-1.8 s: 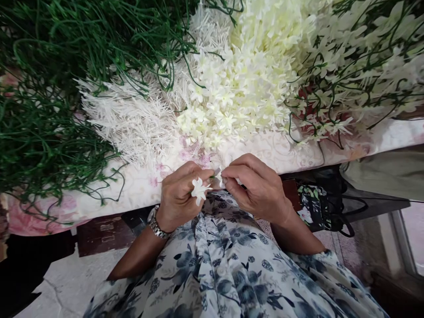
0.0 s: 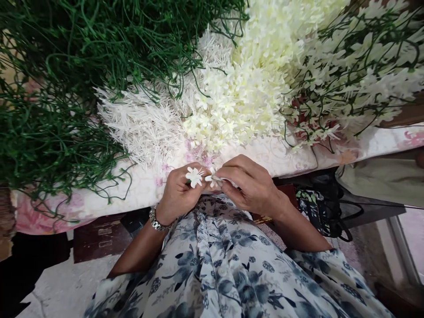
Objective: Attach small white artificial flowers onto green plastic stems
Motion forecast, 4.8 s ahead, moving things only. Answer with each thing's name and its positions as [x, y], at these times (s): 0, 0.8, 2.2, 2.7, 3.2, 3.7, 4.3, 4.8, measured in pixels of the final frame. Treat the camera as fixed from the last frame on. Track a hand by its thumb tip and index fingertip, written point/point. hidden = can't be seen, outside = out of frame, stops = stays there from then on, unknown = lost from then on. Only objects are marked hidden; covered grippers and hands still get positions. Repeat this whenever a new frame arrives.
green stem with white flowers: [201, 178] [209, 181] [205, 181] [206, 180] [197, 182] [200, 183] stops

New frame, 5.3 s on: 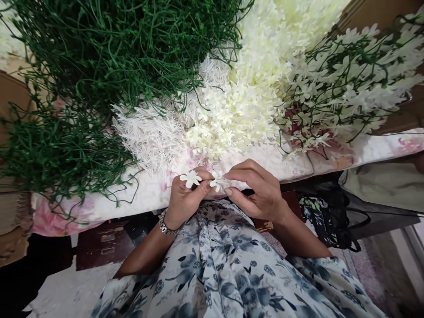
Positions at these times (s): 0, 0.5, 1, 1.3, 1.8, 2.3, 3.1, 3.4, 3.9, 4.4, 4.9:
green stem with white flowers: [201, 181] [206, 182] [210, 180] [208, 177] [216, 186] [213, 184] [267, 155] [335, 128] hidden hidden hidden
left hand: [214, 182]/[214, 186] [216, 180]/[220, 183] [216, 179]/[219, 184] [216, 180]/[219, 186] [215, 187]/[222, 186] [215, 183]/[214, 192] [217, 187]/[219, 160] [211, 183]/[220, 174] [178, 182]/[185, 175] [165, 181]/[171, 175] [193, 169]/[197, 168]
right hand: [231, 189]/[225, 179] [228, 179]/[225, 181] [228, 177]/[224, 178] [230, 182]/[224, 181] [230, 181]/[225, 182] [227, 179]/[223, 181] [292, 151]/[290, 154] [359, 122]/[353, 110] [263, 161]/[256, 153] [214, 158]/[212, 159] [221, 175]/[216, 175]

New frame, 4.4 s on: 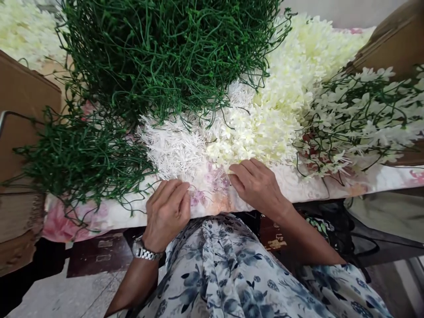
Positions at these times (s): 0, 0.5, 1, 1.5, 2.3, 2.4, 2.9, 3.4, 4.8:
small white flower: hidden hidden hidden [224, 200] [229, 182] [228, 184] [221, 186] [214, 186] hidden
left hand: [184, 194]/[191, 188] [213, 184]/[216, 183] [208, 186]/[208, 191] [221, 202]/[222, 204] [216, 176]/[218, 179] [217, 178]/[217, 181] [217, 185]/[217, 189] [208, 192]/[212, 186] [173, 190]/[178, 190]
right hand: [235, 175]/[233, 176] [240, 192]/[234, 191] [243, 192]/[234, 187] [231, 204]/[226, 201] [247, 190]/[243, 190] [242, 191]/[239, 191] [229, 188]/[228, 192] [221, 185]/[221, 189] [215, 191]/[209, 185]

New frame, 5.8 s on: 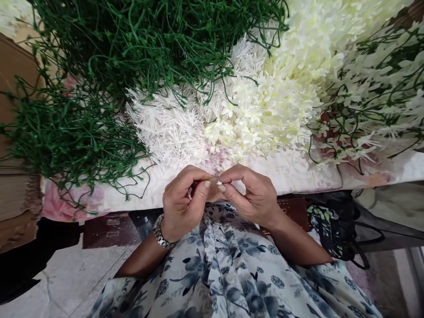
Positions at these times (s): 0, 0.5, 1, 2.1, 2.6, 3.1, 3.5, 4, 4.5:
thin white plastic flower pin: [220, 185] [248, 171] [242, 180] hidden hidden hidden hidden hidden hidden
left hand: [207, 184]/[211, 181] [223, 176]/[230, 170] [219, 176]/[220, 173] [218, 189]/[221, 176] [191, 178]/[198, 168] [205, 179]/[216, 167] [207, 177]/[214, 165] [211, 174]/[214, 158] [196, 166]/[202, 155]
right hand: [224, 185]/[221, 184] [256, 176]/[250, 171] [251, 183]/[246, 181] [230, 184]/[226, 184] [220, 164]/[215, 165] [227, 153]/[219, 148] [214, 150]/[217, 151] [228, 143]/[225, 147] [241, 170]/[235, 169]

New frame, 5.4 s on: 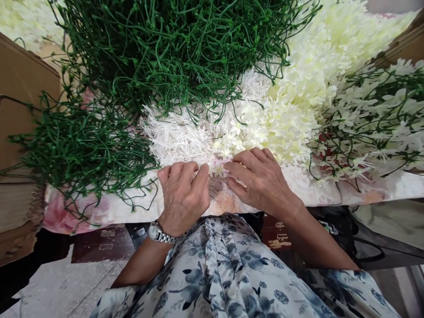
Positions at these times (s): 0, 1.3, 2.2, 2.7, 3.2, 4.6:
small white flower: hidden hidden hidden [249, 184] [243, 198] [193, 209]
left hand: [203, 178]/[208, 170] [209, 173]/[212, 167] [224, 196]/[232, 192] [234, 193]/[240, 190] [242, 202]/[243, 195] [192, 218]/[195, 210]
right hand: [229, 174]/[228, 170] [235, 168]/[235, 170] [257, 185]/[255, 189] [258, 187]/[255, 185] [250, 197]/[245, 196] [202, 215]/[197, 216]

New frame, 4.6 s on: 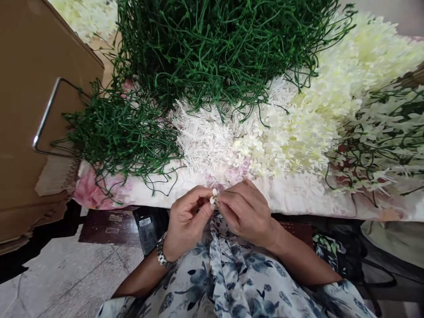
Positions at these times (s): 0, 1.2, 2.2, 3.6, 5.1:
small white flower: [214, 197] [229, 198] [229, 197] [232, 198] hidden
left hand: [212, 205]/[215, 199] [229, 200]/[231, 195] [227, 201]/[232, 193] [229, 203]/[232, 194] [223, 190]/[234, 175]
right hand: [222, 203]/[219, 203] [236, 200]/[234, 198] [235, 201]/[232, 198] [236, 203]/[235, 198] [239, 172]/[239, 176]

